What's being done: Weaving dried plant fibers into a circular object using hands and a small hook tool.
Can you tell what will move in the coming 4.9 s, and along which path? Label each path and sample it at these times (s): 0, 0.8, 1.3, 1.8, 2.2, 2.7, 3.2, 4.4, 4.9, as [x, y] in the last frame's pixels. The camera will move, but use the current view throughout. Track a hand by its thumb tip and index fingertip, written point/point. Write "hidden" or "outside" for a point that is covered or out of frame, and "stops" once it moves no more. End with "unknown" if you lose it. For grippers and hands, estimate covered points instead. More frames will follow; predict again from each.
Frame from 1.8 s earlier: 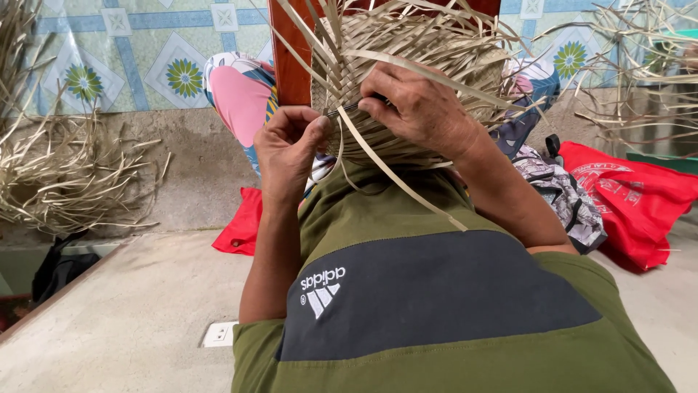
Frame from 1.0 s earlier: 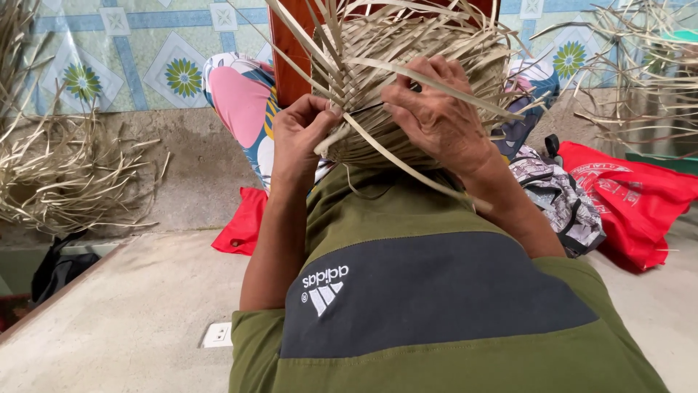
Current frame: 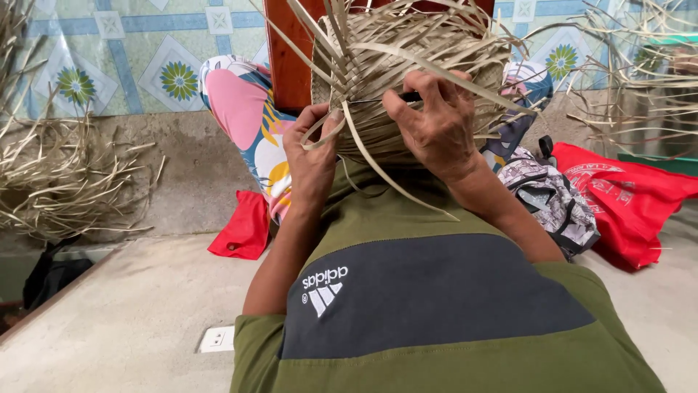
small black hook tool: [390, 99] [400, 94] [413, 80] [508, 32] [526, 19] [528, 31] [573, 73] [381, 108] [377, 117]
left hand: [338, 115]/[342, 113] [338, 112]/[338, 102] [337, 109]/[335, 106] [348, 124]/[351, 110] [360, 135]/[368, 132] [370, 123]/[370, 125] [350, 110]/[364, 121] [338, 95]/[348, 122] [345, 97]/[346, 128]
right hand: [392, 94]/[388, 94] [402, 79]/[401, 87] [423, 70]/[420, 73] [510, 32]/[508, 33] [528, 22]/[531, 21] [536, 36]/[537, 35] [579, 57]/[582, 51] [386, 111]/[386, 109] [381, 114]/[379, 111]

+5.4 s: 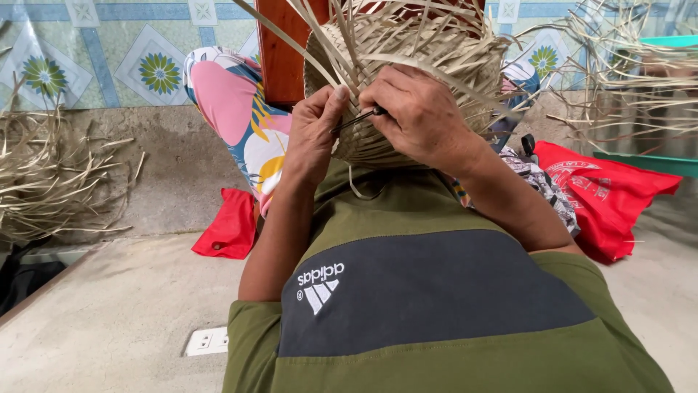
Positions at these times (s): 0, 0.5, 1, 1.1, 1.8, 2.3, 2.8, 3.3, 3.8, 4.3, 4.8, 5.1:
small black hook tool: [364, 116] [471, 43] hidden hidden hidden [364, 92] [344, 98] [338, 103] stops
left hand: [341, 89]/[340, 120] [344, 113]/[342, 119] [321, 98]/[337, 107] [318, 99]/[335, 116] [324, 105]/[335, 115] [321, 113]/[335, 99] [332, 119]/[310, 87] [260, 147]/[257, 142] [288, 151]/[294, 144] [306, 133]/[307, 128] [309, 127]/[310, 123] [313, 126]/[312, 121]
right hand: [373, 110]/[367, 106] [459, 47]/[452, 42] [452, 107]/[438, 109] [397, 91]/[401, 91] [388, 73]/[397, 75] [365, 87]/[368, 91] [358, 86]/[355, 80] [356, 92]/[354, 86] [354, 96]/[353, 93] [348, 99]/[348, 94] stops

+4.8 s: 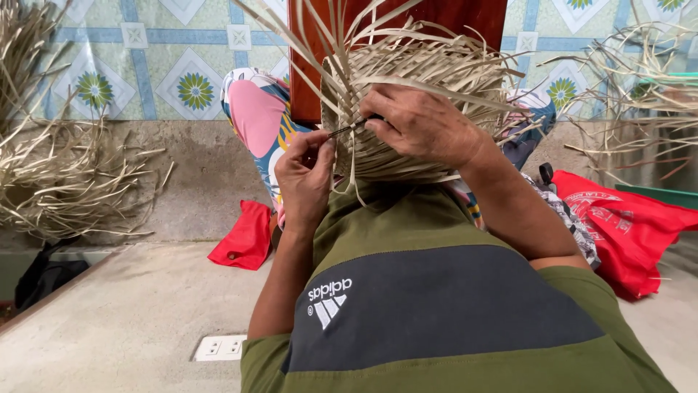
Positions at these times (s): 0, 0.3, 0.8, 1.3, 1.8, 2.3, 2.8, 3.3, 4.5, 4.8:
woven straw basket with loose strands: [412, 108] [413, 108] [418, 108] [430, 106] [430, 107] [434, 106] [432, 108] [429, 105] [436, 104] [435, 102]
small black hook tool: [358, 123] [357, 122] [365, 123] [396, 115] [418, 117] [416, 120] [474, 98] [502, 84] [548, 100] [510, 102]
left hand: [331, 141]/[332, 137] [334, 140]/[333, 136] [339, 139]/[332, 132] [356, 124]/[357, 124] [357, 128]/[361, 129] [370, 128]/[363, 127] [344, 124]/[350, 128] [366, 129]/[367, 122] [364, 118]/[366, 137] [359, 120]/[365, 117]
right hand: [370, 119]/[368, 113] [368, 117]/[371, 113] [375, 119]/[375, 114] [391, 122]/[381, 131] [407, 122]/[388, 128] [412, 120]/[390, 120] [453, 94]/[435, 95] [475, 75]/[459, 71] [561, 67]/[560, 48] [490, 140]/[484, 132]

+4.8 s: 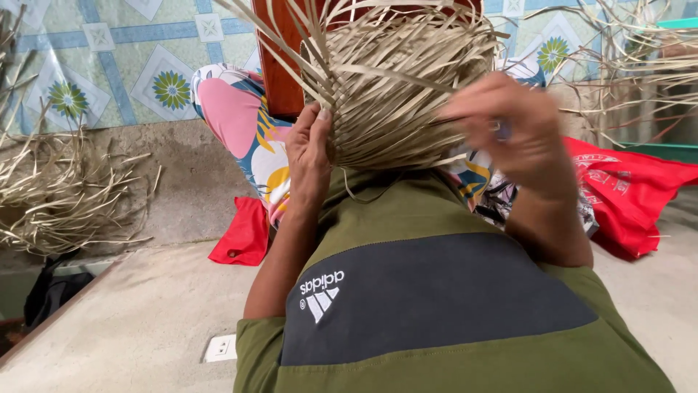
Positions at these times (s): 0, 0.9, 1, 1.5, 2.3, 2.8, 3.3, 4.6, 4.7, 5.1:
small black hook tool: [480, 82] [363, 99] [360, 101] [337, 110] [327, 116] [331, 114] [336, 115] [341, 108] stops
left hand: [324, 116]/[331, 112] [324, 119]/[338, 114] [323, 118]/[335, 111] [312, 121]/[308, 99] [235, 135]/[230, 127] [215, 135]/[218, 122] [306, 142]/[308, 129] [254, 181]/[250, 174] [312, 177]/[307, 167] [264, 175]/[255, 164]
right hand: [459, 125]/[451, 118] [381, 101]/[364, 97] [373, 101]/[361, 100] [353, 103]/[348, 102] [353, 107]/[347, 106] [352, 109]/[347, 106] [354, 107]/[351, 107] [357, 102]/[353, 101] [359, 102]/[353, 98] [357, 99]/[344, 96]

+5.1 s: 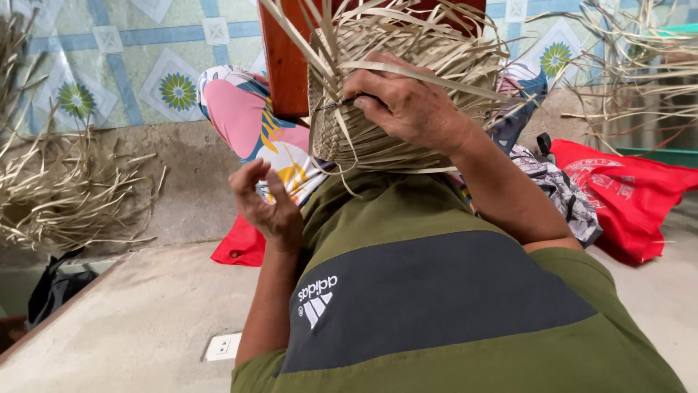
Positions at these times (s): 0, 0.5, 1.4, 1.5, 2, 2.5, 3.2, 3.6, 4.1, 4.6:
small black hook tool: [345, 103] [359, 93] [359, 104] [360, 104] [377, 101] [379, 104] stops
left hand: [270, 173]/[261, 162] [321, 115]/[319, 100] [320, 112]/[317, 101] [323, 113]/[317, 108] [331, 113]/[327, 109] [328, 115]/[321, 118] [336, 133]/[330, 113] [318, 124]/[319, 130] [318, 125]/[319, 134] [340, 131]/[336, 114]
right hand: [364, 98]/[351, 95] [350, 102]/[331, 104] [375, 100]/[368, 90] [376, 101]/[368, 94] [372, 104]/[361, 101] [373, 106]/[350, 106] [374, 114]/[360, 109] [375, 107]/[359, 103] [373, 106]/[358, 106] [384, 115]/[364, 108]

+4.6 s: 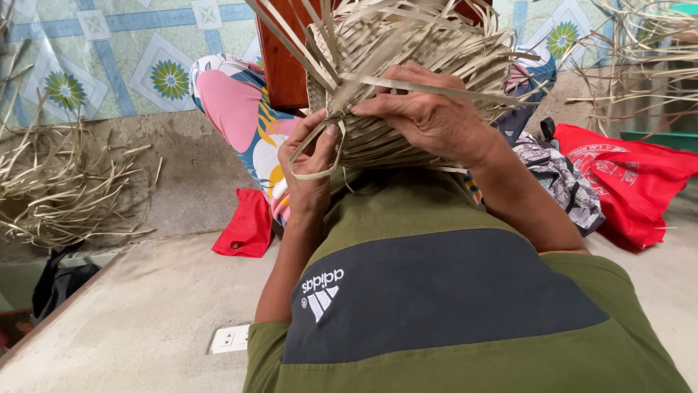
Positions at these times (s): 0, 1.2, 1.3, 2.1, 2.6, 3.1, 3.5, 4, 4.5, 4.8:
small black hook tool: [376, 102] [415, 86] [437, 69] [498, 75] [482, 75] [476, 76] [507, 99] [361, 91] [345, 107] [337, 121]
left hand: [333, 132]/[329, 114] [339, 130]/[333, 111] [326, 129]/[325, 120] [337, 128]/[334, 106] [327, 110]/[315, 100] [328, 122]/[325, 115] [332, 122]/[327, 112] [319, 127]/[324, 112] [311, 100]/[298, 112] [306, 119]/[313, 137]
right hand: [378, 115]/[357, 109] [410, 81]/[389, 90] [412, 61]/[413, 66] [502, 84]/[493, 68] [469, 83]/[473, 71] [459, 82]/[448, 68] [467, 100]/[464, 96] [366, 92]/[366, 90] [359, 95]/[355, 94] [354, 107]/[345, 98]

